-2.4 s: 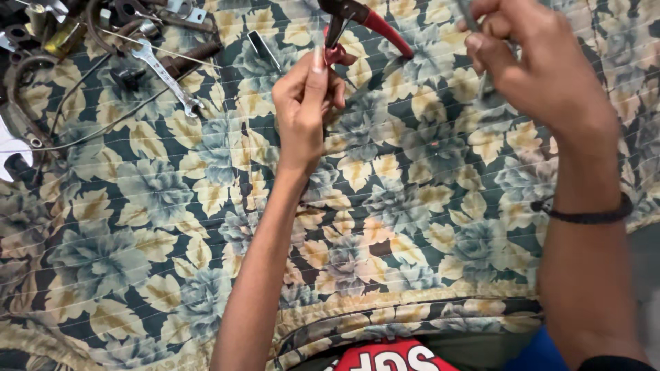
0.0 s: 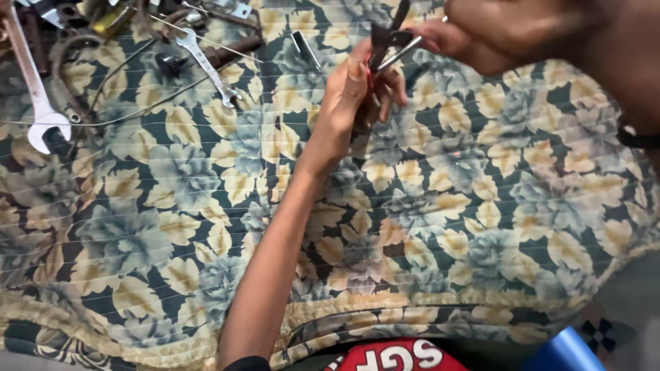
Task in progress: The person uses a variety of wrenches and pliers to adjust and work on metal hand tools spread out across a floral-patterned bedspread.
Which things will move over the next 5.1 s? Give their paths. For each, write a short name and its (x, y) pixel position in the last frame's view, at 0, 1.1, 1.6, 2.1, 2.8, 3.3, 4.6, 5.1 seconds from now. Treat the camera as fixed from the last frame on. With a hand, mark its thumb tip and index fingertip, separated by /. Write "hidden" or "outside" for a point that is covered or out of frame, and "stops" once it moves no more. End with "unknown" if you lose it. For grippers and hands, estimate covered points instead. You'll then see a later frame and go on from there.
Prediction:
red-handled cutting pliers: (385, 43) outside (454, 4) outside outside outside outside outside
T-shaped socket wrench: (404, 49) outside (467, 7) outside outside outside outside (594, 25)
left hand: (361, 66)/(400, 40) (455, 4)/outside (446, 27)/(442, 8) outside outside outside outside outside
right hand: (443, 50)/(477, 14) outside outside outside outside outside (533, 10)/outside (154, 17)/outside

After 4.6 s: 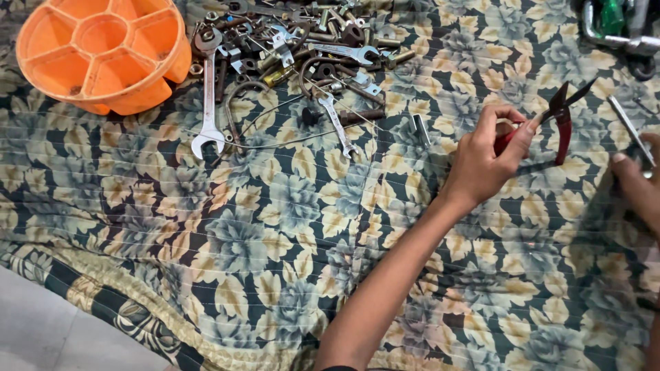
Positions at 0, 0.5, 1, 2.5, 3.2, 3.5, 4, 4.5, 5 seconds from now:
red-handled cutting pliers: (557, 111) (561, 102) (554, 112) (546, 121) (545, 119) (543, 118) (556, 118) (475, 84) (459, 78)
T-shaped socket wrench: (636, 139) outside outside outside outside outside outside (659, 165) outside
thin straight metal rod: (349, 108) hidden hidden (652, 100) (597, 79) (571, 76) (633, 47) (567, 16) outside
left hand: (529, 126)/(518, 118) (533, 125)/(514, 116) (531, 125)/(513, 119) (513, 131)/(507, 135) (513, 133)/(507, 136) (512, 130)/(508, 139) (527, 135)/(519, 128) (466, 105)/(460, 102) (487, 82)/(486, 76)
right hand: (619, 159)/(641, 148) (332, 113)/(345, 104) (323, 103)/(331, 93) (654, 97)/(647, 96) (604, 75)/(605, 82) (583, 74)/(587, 93) (657, 85)/outside outside outside

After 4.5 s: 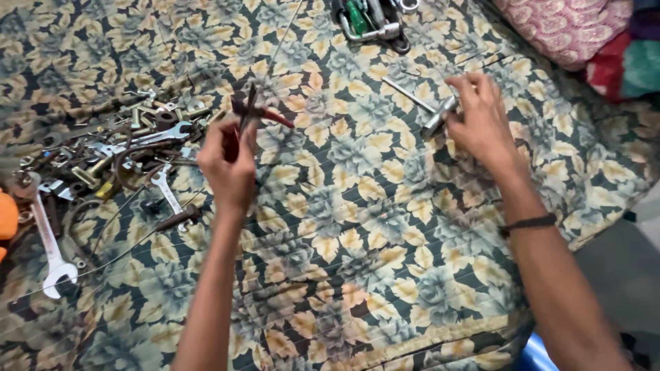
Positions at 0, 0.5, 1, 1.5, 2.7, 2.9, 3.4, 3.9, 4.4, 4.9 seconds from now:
red-handled cutting pliers: (251, 111) (223, 115) (273, 90) (264, 102) (274, 108) stops
T-shaped socket wrench: (425, 106) (418, 95) (424, 118) (436, 127) (482, 54) (479, 51) (431, 67) (453, 63) (469, 68) (510, 69)
thin straight metal rod: (282, 43) (121, 37) (362, 72) hidden (357, 83) stops
left hand: (253, 128)/(250, 128) (243, 109)/(245, 104) (271, 87)/(271, 75) (265, 111)/(269, 73) (267, 116)/(282, 91) (265, 118)/(281, 90) (268, 115)/(282, 89) (267, 115)/(282, 90) stops
right hand: (442, 117)/(451, 83) (416, 96)/(418, 88) (484, 55)/(454, 88) (460, 135)/(455, 127) (488, 72)/(470, 89) (474, 79)/(459, 94) (446, 96)/(438, 97) (442, 93)/(438, 94) (440, 100)/(436, 101) (469, 91)/(467, 87)

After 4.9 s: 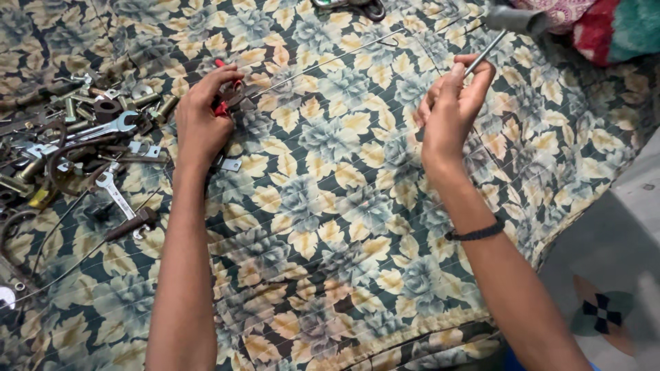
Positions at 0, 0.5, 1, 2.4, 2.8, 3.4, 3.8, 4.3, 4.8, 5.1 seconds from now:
red-handled cutting pliers: (229, 95) (231, 95) (267, 63) (259, 118) (259, 118) (259, 118) (266, 118) (268, 120) (266, 120) (270, 107)
T-shaped socket wrench: (495, 41) (457, 37) (469, 33) (401, 61) (379, 90) (367, 110) stops
thin straight metal rod: (326, 62) (314, 76) hidden hidden hidden (298, 120) (316, 115) (313, 137) (312, 136) (344, 122)
left hand: (220, 108)/(237, 74) (225, 105)/(242, 74) (286, 64)/(283, 40) outside/(288, 6) unknown
right hand: (451, 68)/(448, 63) (437, 64)/(429, 79) (453, 51)/(444, 80) (409, 86)/(406, 104) (364, 114)/(364, 98) (353, 144)/(342, 136) (363, 138)/(359, 137) (365, 150)/(357, 157) (359, 148)/(355, 148) (375, 118)/(370, 119)

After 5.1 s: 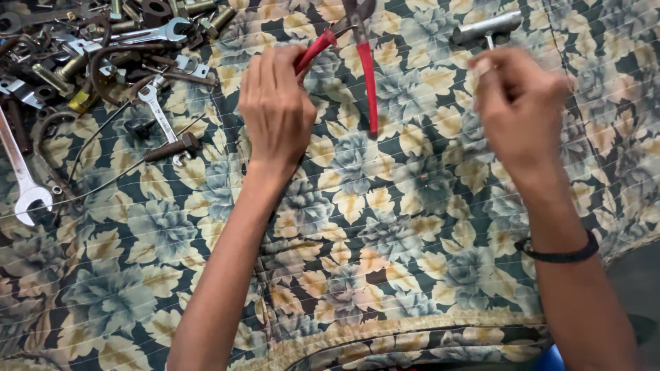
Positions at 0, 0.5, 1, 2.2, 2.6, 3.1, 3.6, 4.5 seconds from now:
red-handled cutting pliers: (353, 25) (400, 29) (424, 69) (289, 44) (192, 36) (212, 57) (220, 50) (255, 68)
thin straight metal rod: (441, 63) (564, 35) (551, 58) (462, 63) stops
left hand: (285, 70)/(293, 52) (340, 78)/(346, 56) (348, 86)/(366, 66) (272, 85)/(312, 89) (222, 79)/(241, 77) (237, 101)/(249, 103) (237, 100)/(255, 100) (261, 116)/(266, 97)
right hand: (481, 65)/(472, 66) (555, 37)/(575, 27) (557, 28)/(563, 18) (404, 109)/(405, 111) (385, 112)/(383, 105) (534, 13)/outside (502, 5)/(504, 6) (277, 104)/(264, 86)

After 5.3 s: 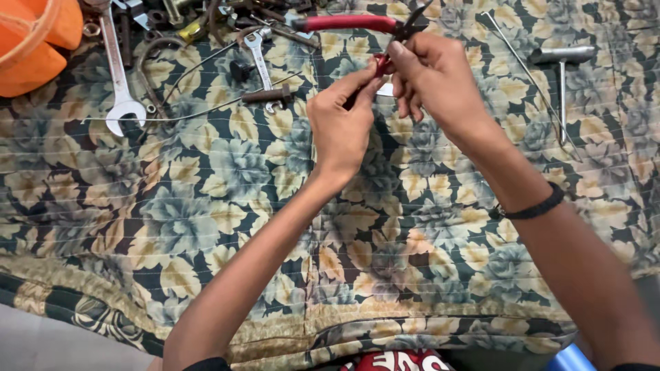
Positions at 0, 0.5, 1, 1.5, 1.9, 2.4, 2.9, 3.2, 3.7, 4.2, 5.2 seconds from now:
red-handled cutting pliers: (398, 32) (410, 48) (384, 19) (377, 32) (383, 25) (411, 14) (421, 22) (433, 28) (445, 8) (444, 0) outside
left hand: (375, 80)/(373, 63) (385, 88)/(386, 81) (377, 58)/(397, 78) (371, 72)/(384, 83) (372, 59)/(386, 78) (395, 54)/(414, 66) (393, 47)/(417, 66) (401, 47)/(406, 79) (400, 71)/(415, 55) (392, 57)/(410, 51) (392, 39)/outside
right hand: (395, 47)/(395, 77) (412, 65)/(405, 81) (397, 50)/(393, 72) (382, 72)/(392, 79) (385, 65)/(398, 81) (426, 71)/(428, 87) (425, 52)/(433, 62) (447, 50)/(433, 86) (447, 42)/(430, 76) (421, 24)/(405, 59) (549, 27)/(512, 50)

